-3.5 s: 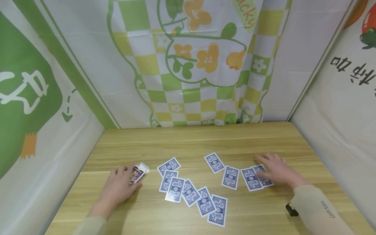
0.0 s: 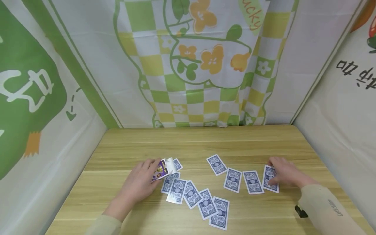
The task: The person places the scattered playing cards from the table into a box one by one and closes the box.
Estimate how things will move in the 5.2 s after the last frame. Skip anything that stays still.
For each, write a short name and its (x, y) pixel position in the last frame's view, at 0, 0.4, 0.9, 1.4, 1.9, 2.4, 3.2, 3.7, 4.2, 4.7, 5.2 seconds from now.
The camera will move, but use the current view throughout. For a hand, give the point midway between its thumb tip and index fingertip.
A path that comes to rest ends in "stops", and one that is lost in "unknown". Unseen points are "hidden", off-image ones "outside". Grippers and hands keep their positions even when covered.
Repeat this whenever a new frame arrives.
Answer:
purple playing card box: (160, 170) (164, 170) (167, 169) (173, 168) (178, 166) (182, 164) (188, 163) (191, 163) stops
blue-backed playing card: (271, 179) (272, 179) (273, 178) (267, 172) (256, 168) (245, 162) (229, 155) (220, 155) (215, 158) (213, 163) (213, 164)
left hand: (156, 168) (159, 168) (163, 167) (168, 166) (172, 164) (176, 162) (181, 162) (185, 161) stops
right hand: (261, 174) (263, 170) (265, 168) (261, 163) (253, 160) (245, 155) (233, 151) (226, 153) (221, 156) (218, 160) (218, 162)

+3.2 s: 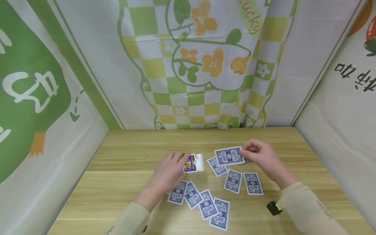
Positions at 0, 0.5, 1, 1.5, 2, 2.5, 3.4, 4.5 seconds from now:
purple playing card box: (189, 164) (192, 163) (193, 165) (194, 164) (194, 164) (193, 165) stops
blue-backed playing card: (230, 156) (220, 156) (215, 159) (213, 164) (213, 165) (213, 165) (211, 166) (207, 166)
left hand: (182, 162) (186, 162) (188, 162) (188, 162) (187, 162) (187, 163) (189, 164) (191, 164)
right hand: (233, 152) (226, 154) (221, 157) (218, 161) (218, 163) (218, 164) (215, 163) (211, 166)

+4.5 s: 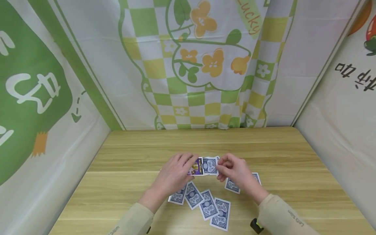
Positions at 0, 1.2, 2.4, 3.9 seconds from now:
right hand: (211, 166) (208, 166) (205, 168) (240, 180)

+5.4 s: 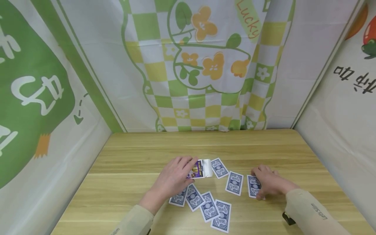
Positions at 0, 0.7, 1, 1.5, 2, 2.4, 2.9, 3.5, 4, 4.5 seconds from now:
blue-backed playing card: (256, 187) (256, 186) (256, 186) (257, 186) (257, 186) (257, 186) (257, 185) (259, 183) (256, 177) (245, 169)
right hand: (246, 185) (247, 184) (247, 184) (247, 184) (248, 184) (248, 183) (249, 178) (252, 173) (253, 170) (247, 165)

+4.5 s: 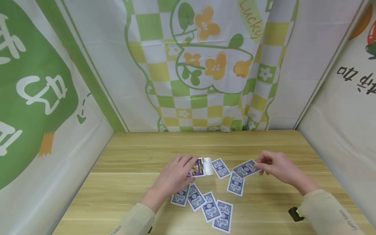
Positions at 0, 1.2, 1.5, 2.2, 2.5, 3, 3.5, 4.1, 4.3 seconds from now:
blue-backed playing card: (247, 169) (231, 162) (227, 164) (223, 168) (223, 168) (222, 168) (222, 168) (219, 169) (218, 169)
right hand: (249, 165) (237, 163) (233, 165) (229, 169) (228, 170) (228, 170) (226, 170) (223, 170) (222, 170)

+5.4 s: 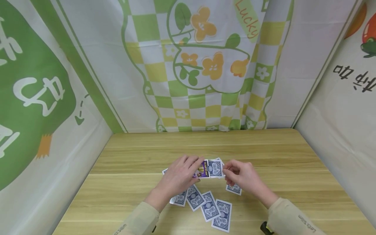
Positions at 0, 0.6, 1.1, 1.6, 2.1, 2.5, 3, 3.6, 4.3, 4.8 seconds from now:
right hand: (217, 171) (215, 171) (214, 172) (213, 171) (213, 172) (212, 174) (210, 176) (212, 176) (224, 173) (226, 177)

